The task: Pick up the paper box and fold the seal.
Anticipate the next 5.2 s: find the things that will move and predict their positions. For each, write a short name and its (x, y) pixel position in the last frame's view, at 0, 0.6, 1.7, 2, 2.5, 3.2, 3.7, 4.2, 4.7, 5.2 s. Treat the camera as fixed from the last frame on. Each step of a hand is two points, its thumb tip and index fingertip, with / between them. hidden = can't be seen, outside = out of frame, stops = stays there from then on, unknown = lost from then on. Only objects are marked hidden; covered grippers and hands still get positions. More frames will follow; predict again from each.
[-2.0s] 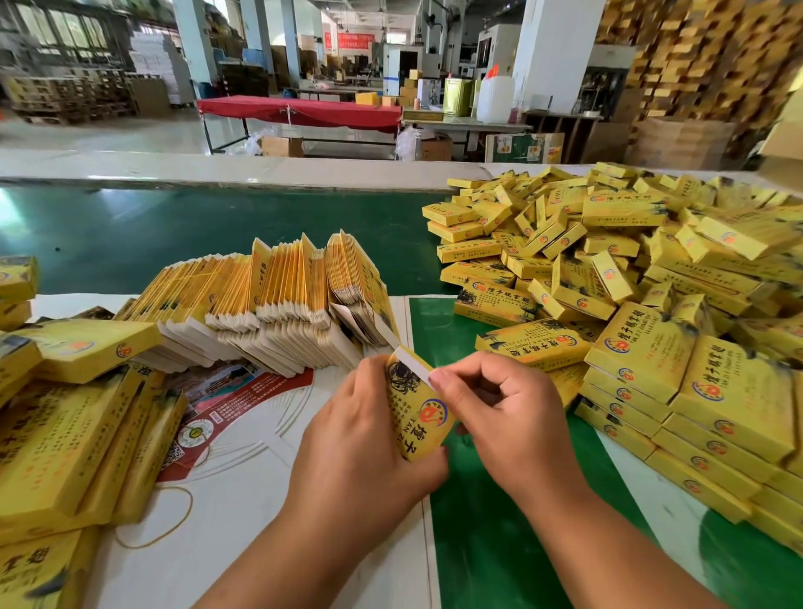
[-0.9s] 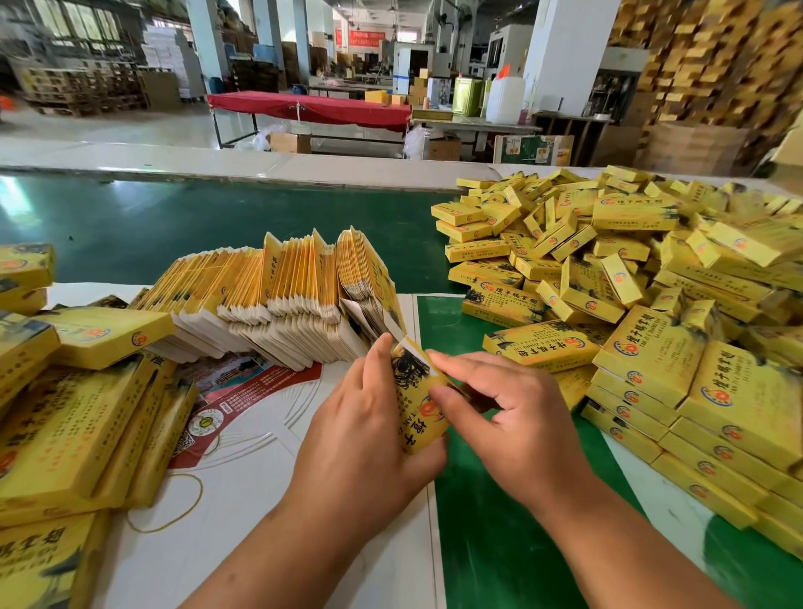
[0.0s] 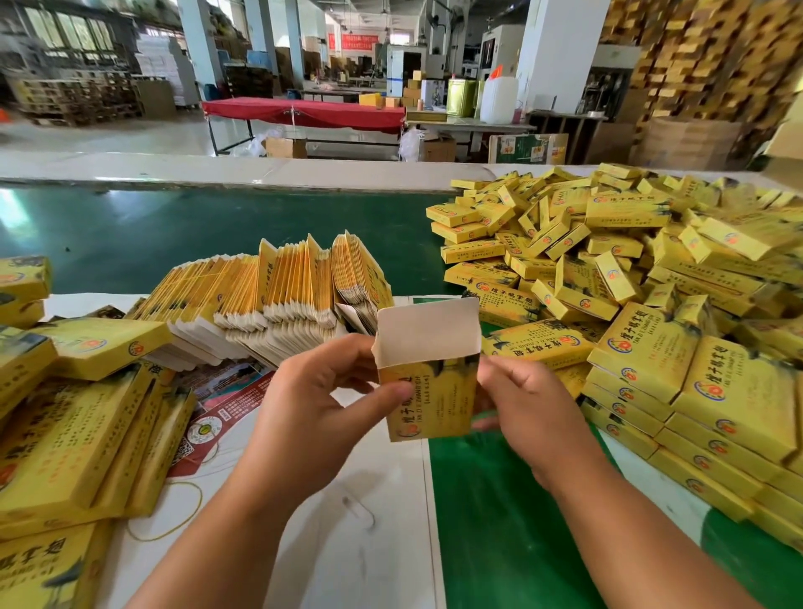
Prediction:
yellow printed paper box: (430, 392) (423, 411) (420, 430) (420, 433) (405, 396) (410, 398) (430, 413) (463, 378) (770, 278) (798, 347)
left hand: (415, 383)/(414, 360) (415, 392)/(409, 360) (409, 378)/(404, 372) (410, 375)/(403, 371) (454, 435)/(410, 362) (448, 433)/(406, 351) (409, 373)/(425, 346) (420, 394)/(422, 372) (428, 412)/(437, 397) (433, 425)/(434, 422)
right hand: (471, 355)/(451, 377) (448, 375)/(452, 348) (453, 386)/(446, 369) (449, 383)/(450, 378) (435, 373)/(435, 366) (436, 375)/(422, 356) (456, 371)/(450, 354) (511, 346)/(526, 351) outside outside

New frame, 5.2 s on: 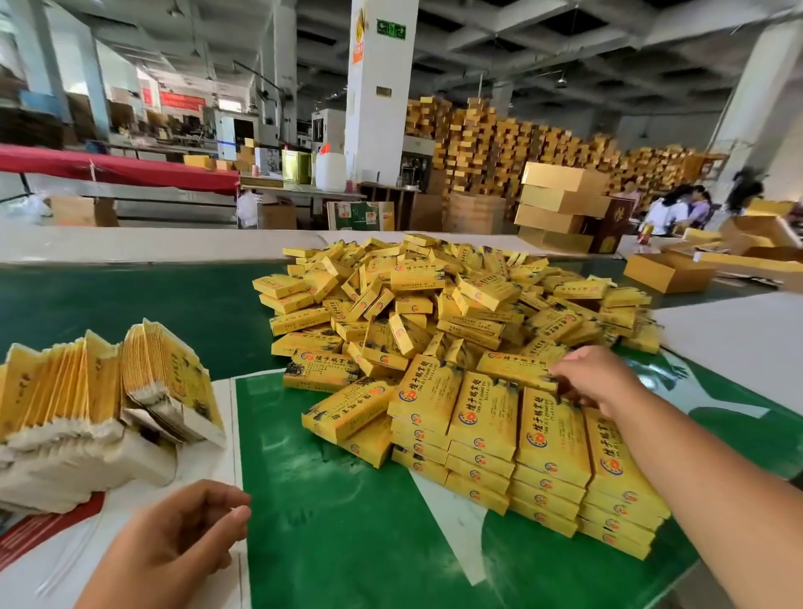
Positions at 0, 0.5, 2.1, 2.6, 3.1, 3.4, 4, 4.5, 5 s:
yellow printed paper box: (521, 369) hidden hidden hidden (475, 384) stops
yellow printed paper box: hidden hidden hidden (200, 571) (212, 543) (219, 511) (223, 519) (242, 520) (243, 537)
left hand: (247, 518)/(249, 514) (234, 494)/(235, 506) unknown
right hand: (551, 370)/(558, 377) (408, 329)/(421, 340) unknown

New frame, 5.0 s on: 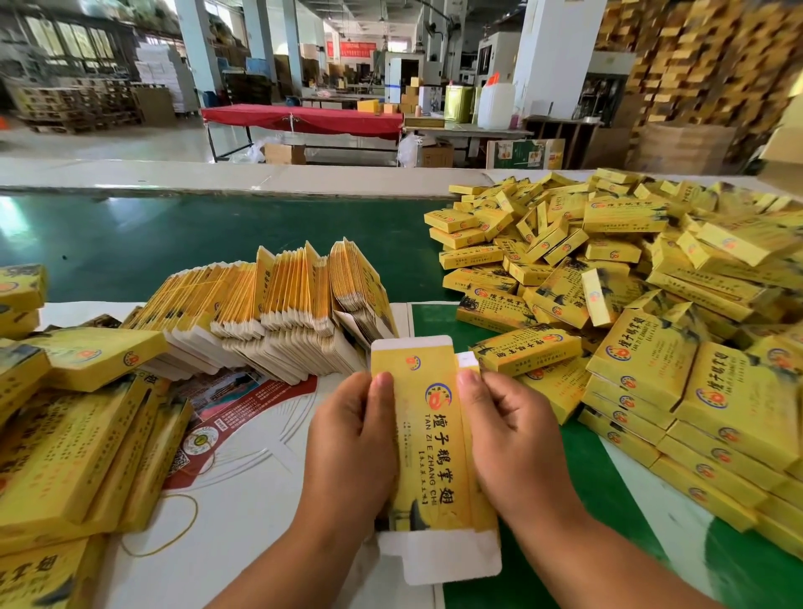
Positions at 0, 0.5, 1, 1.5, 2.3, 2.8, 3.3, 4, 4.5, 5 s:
yellow printed paper box: (435, 452) (416, 452) (413, 458) (450, 468) (466, 485) (440, 474) (438, 479) (429, 480) (418, 490) (420, 423)
left hand: (386, 368)/(406, 398) (453, 436)/(463, 412) (420, 462)/(470, 419) (438, 413)/(417, 345) (444, 410)/(431, 414) (426, 409)/(418, 367) (425, 410)/(415, 374) (421, 380)/(409, 402) (418, 406)/(412, 385) (466, 462)/(421, 387)
right hand: (470, 369)/(449, 405) (453, 376)/(420, 378) (451, 401)/(451, 380) (488, 362)/(496, 415) (468, 385)/(476, 406) (457, 402)/(442, 358) (455, 407)/(449, 401) (454, 406)/(434, 387) (440, 411)/(433, 406) (435, 388)/(422, 384)

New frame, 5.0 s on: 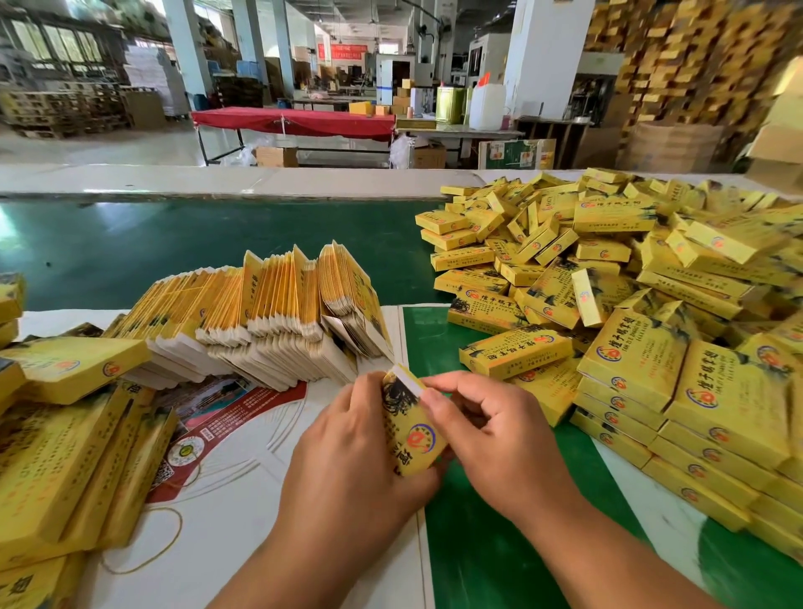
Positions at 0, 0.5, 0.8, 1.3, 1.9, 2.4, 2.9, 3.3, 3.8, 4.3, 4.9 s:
yellow printed paper box: (409, 429) (414, 431) (403, 427) (485, 415) (415, 425) (410, 430) (410, 440) (412, 436) (411, 437) (411, 439) (409, 409)
left hand: (456, 468)/(410, 392) (455, 473)/(411, 390) (434, 454)/(397, 381) (443, 501)/(438, 355) (416, 431)/(414, 401) (402, 412)/(377, 369) (412, 408)/(397, 412) (398, 410)/(380, 336) (403, 401)/(394, 389) (398, 406)/(392, 385) (437, 455)/(396, 362)
right hand: (423, 393)/(410, 390) (433, 390)/(413, 393) (413, 410)/(401, 363) (477, 379)/(466, 398) (462, 393)/(469, 368) (450, 400)/(446, 358) (431, 406)/(432, 411) (433, 406)/(458, 322) (438, 414)/(431, 381) (435, 401)/(430, 389) (432, 380)/(418, 370)

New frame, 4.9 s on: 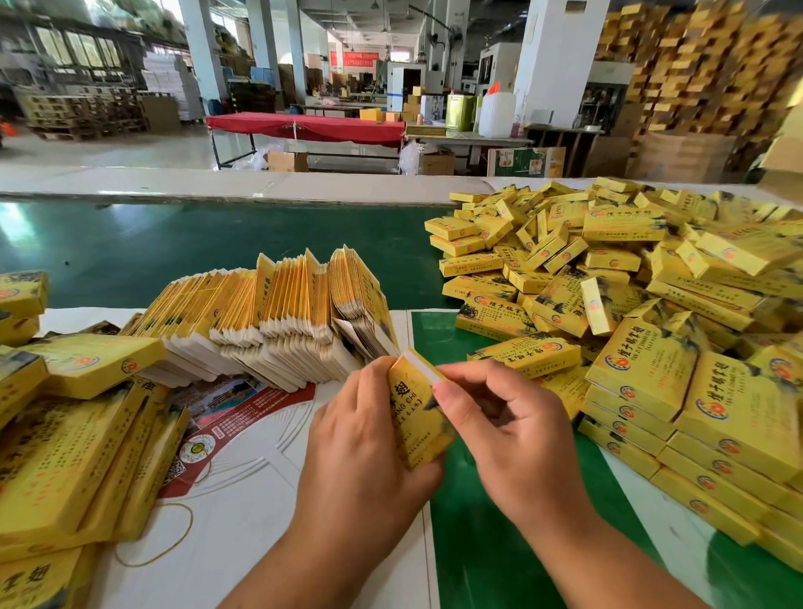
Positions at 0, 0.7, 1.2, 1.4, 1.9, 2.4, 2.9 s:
yellow printed paper box: (419, 412) (425, 415) (424, 409) (442, 420) (462, 421) (746, 408) (795, 324)
left hand: (445, 459)/(406, 366) (445, 466)/(410, 372) (463, 453)/(411, 351) (444, 425)/(428, 383) (424, 431)/(433, 412) (445, 465)/(461, 437) (438, 463)/(437, 449)
right hand: (443, 383)/(429, 373) (453, 385)/(436, 376) (447, 394)/(441, 366) (469, 385)/(460, 367) (466, 387)/(470, 340) outside/(787, 345) outside

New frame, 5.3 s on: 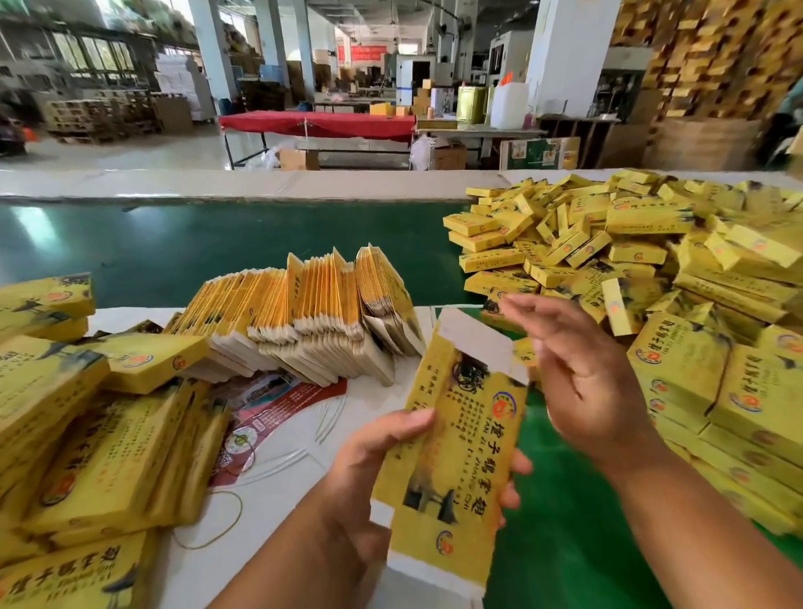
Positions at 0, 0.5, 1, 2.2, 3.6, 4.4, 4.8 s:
yellow printed paper box: (454, 452) (449, 441) (444, 438) (439, 438) (430, 457) (477, 468) (493, 493)
left hand: (469, 398)/(485, 425) (463, 423)/(485, 411) (474, 418)/(492, 458) (390, 359)/(427, 392) (448, 421)/(496, 399) (462, 413)/(447, 367) (478, 420)/(462, 436)
right hand: (531, 339)/(505, 298) (485, 387)/(472, 396) (483, 364)/(476, 367) (462, 380)/(450, 409) (476, 401)/(461, 375) (495, 367)/(499, 405) (488, 377)/(509, 420)

